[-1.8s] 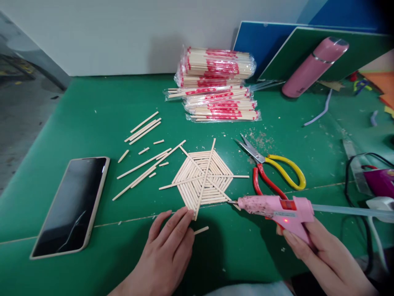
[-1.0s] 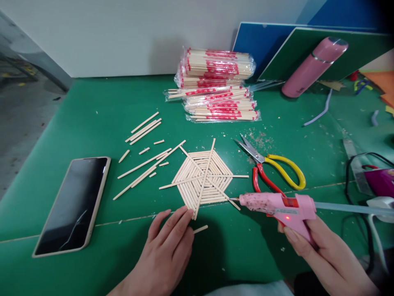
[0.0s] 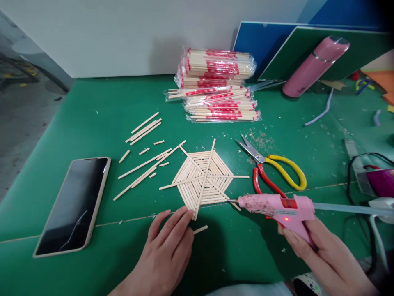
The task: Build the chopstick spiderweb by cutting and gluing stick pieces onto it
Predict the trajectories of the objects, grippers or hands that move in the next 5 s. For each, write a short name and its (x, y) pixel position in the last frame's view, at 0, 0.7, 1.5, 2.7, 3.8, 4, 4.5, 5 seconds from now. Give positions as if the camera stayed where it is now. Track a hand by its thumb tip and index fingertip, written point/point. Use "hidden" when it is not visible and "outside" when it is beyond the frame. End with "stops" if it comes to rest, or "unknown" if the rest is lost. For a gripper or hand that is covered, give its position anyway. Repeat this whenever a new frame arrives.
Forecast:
pink hot glue gun: (285, 210) (284, 206) (287, 217) (286, 216) (309, 158) (298, 156) stops
cut chopstick piece: (198, 230) (198, 230) (198, 230) (198, 230) (197, 230) (206, 222) (225, 206) (224, 205)
left hand: (192, 239)/(197, 234) (191, 239)/(198, 234) (191, 238)/(198, 234) (191, 238)/(197, 235) (190, 235)/(194, 233) (197, 227)/(203, 225) (220, 211)/(223, 213) (221, 211)/(221, 215)
right hand: (289, 237)/(281, 222) (289, 230)/(280, 225) (289, 245)/(280, 222) (289, 243)/(282, 221) (308, 170)/(305, 171) (303, 170)/(312, 162) (261, 186)/(259, 178) (259, 186)/(256, 180)

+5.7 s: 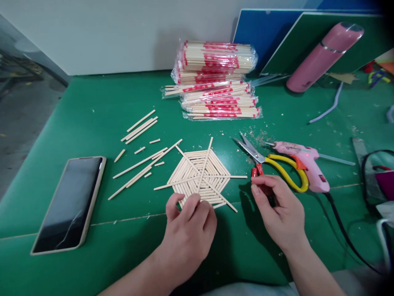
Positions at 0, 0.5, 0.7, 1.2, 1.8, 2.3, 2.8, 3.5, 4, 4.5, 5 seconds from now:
left hand: (210, 212)/(213, 213) (205, 212)/(211, 212) (206, 212)/(211, 212) (194, 216)/(190, 213) (192, 214)/(193, 211) (192, 214)/(194, 213) (194, 217)/(196, 209) (196, 215)/(202, 206) (198, 210)/(203, 206) (208, 212)/(210, 203) (203, 209)/(213, 203)
right hand: (255, 189)/(253, 182) (254, 191)/(251, 183) (253, 192)/(250, 184) (214, 212)/(212, 200) (204, 210)/(207, 195) (205, 206)/(206, 193) (220, 208)/(221, 192) (233, 205)/(227, 203) (236, 208)/(231, 201) (239, 211)/(237, 209) (236, 211)/(234, 214)

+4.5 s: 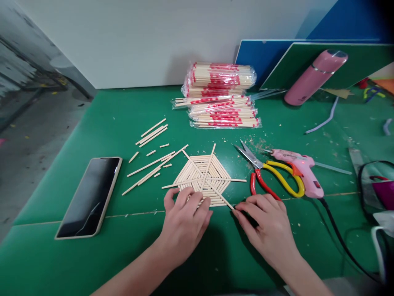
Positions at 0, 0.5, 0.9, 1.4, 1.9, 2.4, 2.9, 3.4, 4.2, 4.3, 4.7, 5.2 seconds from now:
long wooden chopstick: (163, 164) (163, 164) (163, 164) (163, 164) (163, 164) (163, 164) (163, 164) (163, 164) (163, 164) (163, 164) (162, 160) (152, 150)
left hand: (210, 209)/(212, 202) (206, 208)/(215, 203) (206, 209)/(214, 204) (206, 209)/(212, 205) (194, 210)/(196, 201) (198, 206)/(199, 205) (194, 209)/(201, 207) (194, 209)/(200, 209) (168, 193)/(169, 185) (160, 183)/(160, 174) (158, 166)/(164, 161) (151, 155)/(155, 154)
right hand: (238, 210)/(237, 209) (236, 211)/(234, 213) (235, 210)/(233, 212) (235, 211)/(233, 212) (228, 210)/(227, 201) (223, 207)/(226, 204) (223, 206)/(224, 204) (223, 207)/(224, 205) (268, 194)/(274, 198) (275, 192)/(281, 195) (281, 184)/(283, 179) (284, 176)/(285, 172)

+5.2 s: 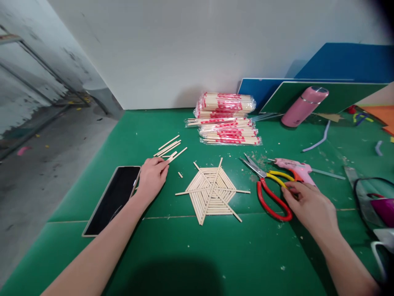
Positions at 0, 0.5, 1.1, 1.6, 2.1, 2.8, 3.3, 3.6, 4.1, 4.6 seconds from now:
left hand: (168, 165)/(171, 164) (169, 165)/(172, 165) (203, 205)/(204, 199) (212, 212)/(215, 208) (212, 212)/(214, 209) (212, 213)/(214, 209) (212, 215)/(214, 210) (213, 213)/(214, 209) (212, 216)/(214, 208) (211, 215)/(213, 210)
right hand: (285, 189)/(286, 186) (287, 185)/(291, 176) (236, 213)/(233, 206) (234, 215)/(232, 210) stops

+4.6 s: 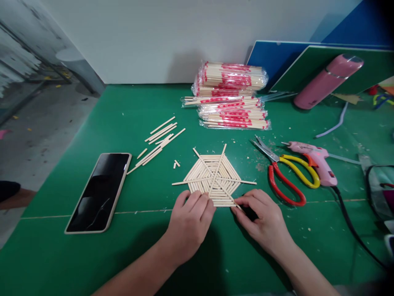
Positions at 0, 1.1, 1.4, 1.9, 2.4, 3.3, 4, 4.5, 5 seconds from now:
left hand: (212, 208)/(214, 203) (216, 210)/(217, 199) (214, 205)/(215, 197) (209, 206)/(214, 202) (206, 210)/(209, 198) (209, 208)/(211, 205) (206, 206)/(210, 204) (206, 206)/(208, 204) (194, 190)/(198, 188)

